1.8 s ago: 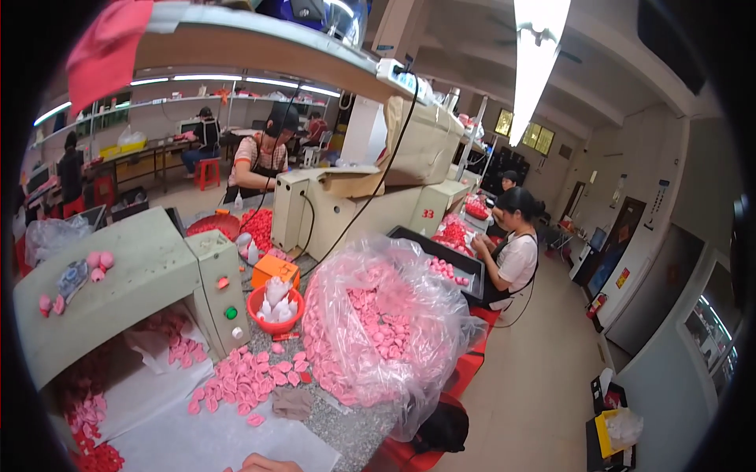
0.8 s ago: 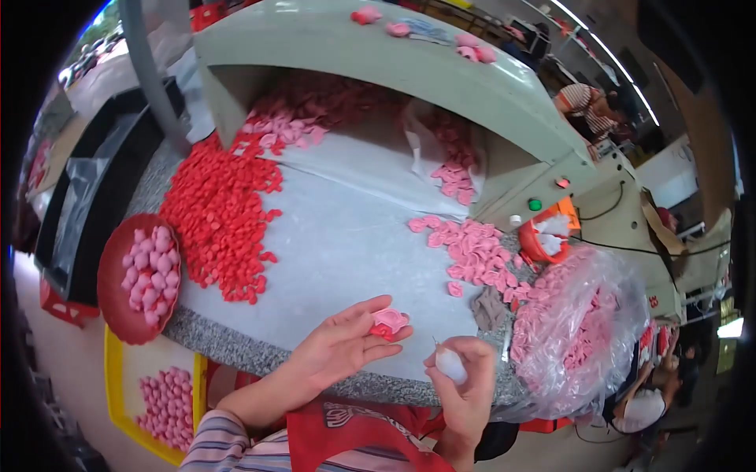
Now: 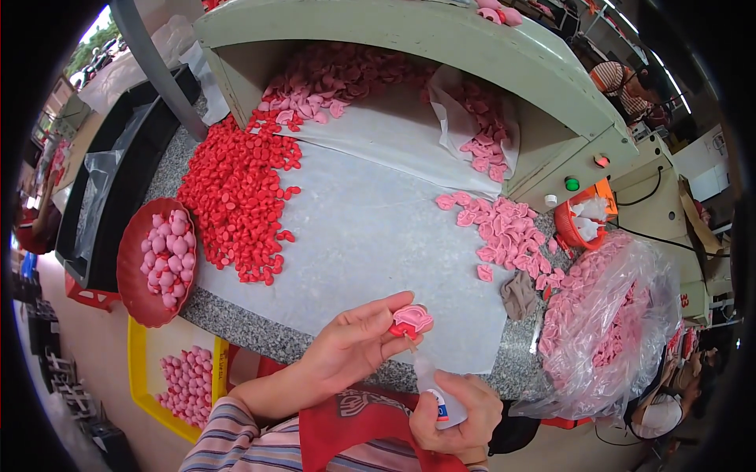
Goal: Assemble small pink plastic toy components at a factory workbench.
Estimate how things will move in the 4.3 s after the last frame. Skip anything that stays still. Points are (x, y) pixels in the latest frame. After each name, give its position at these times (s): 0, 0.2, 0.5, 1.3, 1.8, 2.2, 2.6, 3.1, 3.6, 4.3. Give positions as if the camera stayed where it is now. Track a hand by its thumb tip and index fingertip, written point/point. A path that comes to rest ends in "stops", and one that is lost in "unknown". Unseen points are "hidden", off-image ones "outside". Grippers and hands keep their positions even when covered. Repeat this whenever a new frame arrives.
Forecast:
pink toy body with red feet: (411, 321) (410, 321) (411, 325) (412, 333) (412, 333) (413, 333) (409, 334) (404, 333) (403, 333) (397, 334)
left hand: (383, 310)/(411, 296) (382, 313)/(409, 295) (384, 318)/(411, 300) (385, 323)/(413, 306) (386, 322)/(414, 307) (387, 324)/(414, 306) (383, 327)/(408, 307) (379, 327)/(400, 304) (377, 332)/(399, 307) (374, 329)/(393, 305)
right hand: (423, 390)/(443, 372) (423, 389)/(441, 370) (422, 394)/(439, 376) (426, 399)/(441, 384) (426, 398)/(442, 382) (428, 397)/(443, 381) (429, 393)/(445, 377) (439, 391)/(458, 373) (421, 397)/(431, 384) (435, 403)/(456, 385)

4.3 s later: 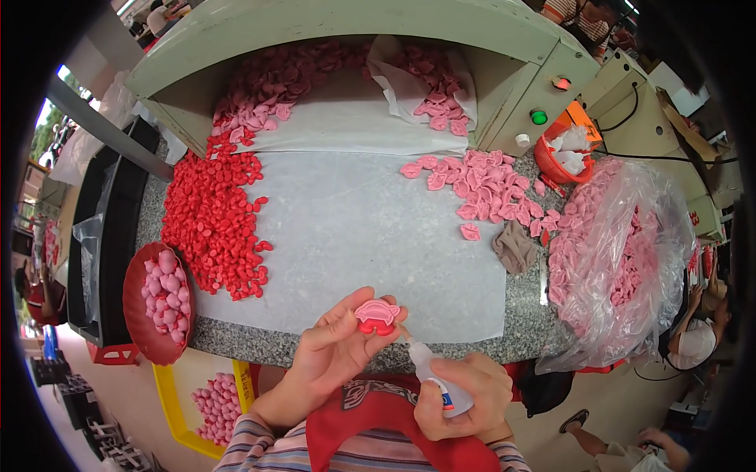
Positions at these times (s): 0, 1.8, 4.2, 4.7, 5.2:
small white glue bottle: (442, 385) (439, 383) (430, 393) stops
right hand: (427, 382)/(441, 361) (429, 380)/(438, 358) (415, 390)/(425, 367) stops

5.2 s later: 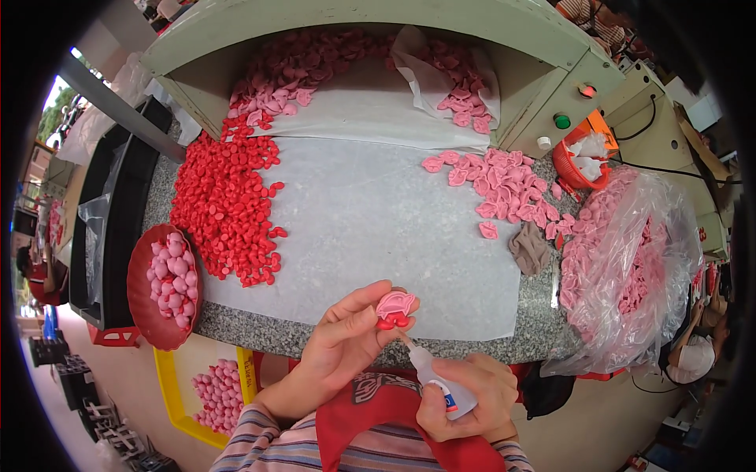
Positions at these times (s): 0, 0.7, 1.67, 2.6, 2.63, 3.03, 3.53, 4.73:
small white glue bottle: (444, 388) (494, 235) (468, 325) (444, 367) (444, 367) (438, 373) (433, 381) (433, 383)
pink toy body with red feet: hidden (397, 308) (404, 303) (413, 324) (413, 324) (414, 327) (412, 334) (399, 340)
pink plastic half shell: (487, 230) (484, 225) (421, 304) (403, 330) (403, 330) (399, 335) (398, 340) (391, 345)
right hand: (431, 384)/(442, 363) (489, 231)/(499, 228) (435, 312)/(444, 288) (420, 336)/(427, 319) (420, 336)/(427, 319) (413, 340)/(427, 325) (411, 348)/(423, 336) (407, 361)/(415, 338)

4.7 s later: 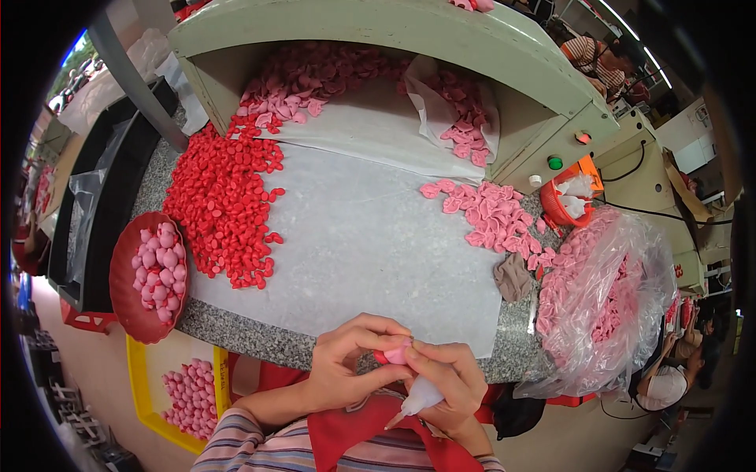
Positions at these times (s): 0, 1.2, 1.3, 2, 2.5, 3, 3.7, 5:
small white glue bottle: (423, 394) (438, 360) (439, 356) (432, 332) (436, 353) (444, 345) (414, 358) (413, 346)
pink toy body with red feet: (392, 353) (380, 345) (380, 346) (376, 326) (379, 340) (387, 341) (383, 327) hidden
pink plastic half shell: (397, 354) (381, 347) (381, 349) (377, 328) (380, 343) (387, 344) (378, 331) hidden
gray-brown wiping cloth: (513, 277) (513, 277) (513, 277) (513, 277) (513, 277) (513, 277) (513, 277) (394, 297)
left hand: (403, 373)/(397, 342) (377, 365)/(378, 327) (379, 366)/(378, 327) (374, 342)/(380, 310) (374, 355)/(380, 327) (387, 356)/(388, 325) (366, 328)/(388, 310) (381, 278)/(400, 279)
right hand: (398, 373)/(409, 351) (395, 353)/(403, 340) (395, 352)/(400, 341) (391, 335)/(396, 324) (390, 350)/(397, 338) (398, 345)/(404, 337) (389, 346)/(405, 327) (410, 327)/(412, 317)

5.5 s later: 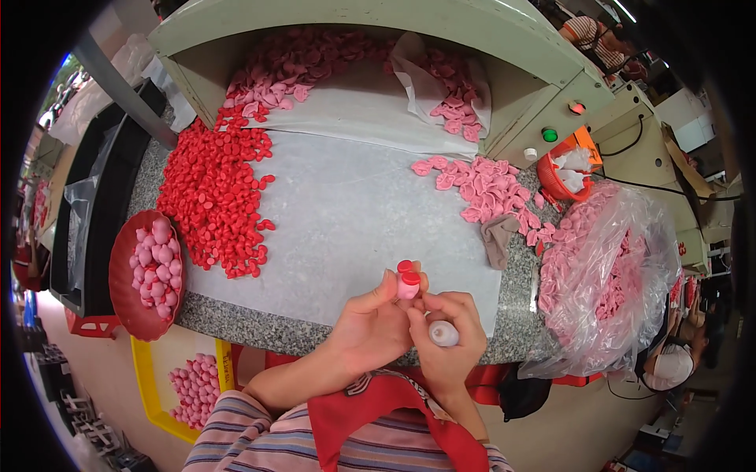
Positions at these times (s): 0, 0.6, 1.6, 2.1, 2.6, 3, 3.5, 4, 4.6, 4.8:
small white glue bottle: (443, 333) (447, 333) (439, 335) (440, 333) (443, 326) (447, 330) (426, 336) (428, 324) (442, 333) (445, 331)
pink toy body with red feet: (408, 281) (399, 300) (396, 310) (393, 313) (394, 313) (384, 288) (383, 296) (387, 284) (394, 296) (397, 294)
pink plastic half shell: (409, 289) (403, 307) (401, 314) (398, 316) (400, 316) (388, 294) (386, 299) (389, 288) (395, 298) (397, 297)
left hand: (383, 269)/(412, 266) (398, 314)/(404, 287) (405, 335)/(402, 296) (404, 335)/(403, 301) (406, 330)/(401, 303) (370, 297)/(388, 276) (355, 300)/(388, 279) (364, 287)/(391, 269) (377, 300)/(392, 275) (378, 299)/(391, 280)
right hand: (423, 310)/(437, 294) (413, 314)/(419, 298) (405, 325)/(407, 310) (407, 324)/(412, 314) (408, 324)/(411, 315) (410, 322)/(416, 303) (388, 317)/(407, 307) (394, 304)/(409, 296) (403, 314)/(417, 301) (407, 310)/(418, 298)

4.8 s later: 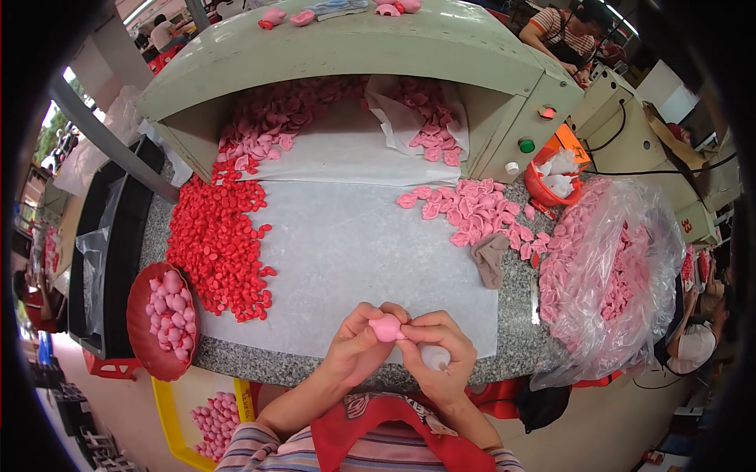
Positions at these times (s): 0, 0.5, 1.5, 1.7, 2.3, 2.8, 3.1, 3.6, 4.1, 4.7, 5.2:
small white glue bottle: (435, 356) (441, 340) (447, 346) (448, 341) (450, 345) (439, 349) (435, 343) (436, 328) (440, 305) (530, 301) (528, 302)
pink toy body with red feet: (385, 327) (391, 318) (391, 334) (395, 329) (396, 321) (386, 323) (387, 322) (386, 323) (155, 301) hidden hidden
pink plastic half shell: (386, 329) (396, 320) (395, 341) (398, 335) (392, 327) (382, 327) (386, 325) (387, 326) (157, 302) hidden hidden
left hand: (368, 333)/(378, 314) (387, 324)/(390, 301) (399, 354)/(395, 322) (402, 347)/(396, 315) (394, 342)/(392, 306) (391, 333)/(378, 305) (390, 332)/(376, 305) (393, 336)/(377, 308) (163, 291)/(146, 286) (281, 143)/(273, 135) (273, 140)/(268, 129)
right hand: (398, 340)/(405, 328) (406, 332)/(410, 318) (406, 339)/(406, 330) (410, 335)/(410, 322) (416, 337)/(417, 307) (403, 338)/(407, 307) (397, 332)/(398, 308) (404, 326)/(404, 314) (410, 302)/(411, 292) (510, 290)/(528, 286) (501, 318)/(525, 313)

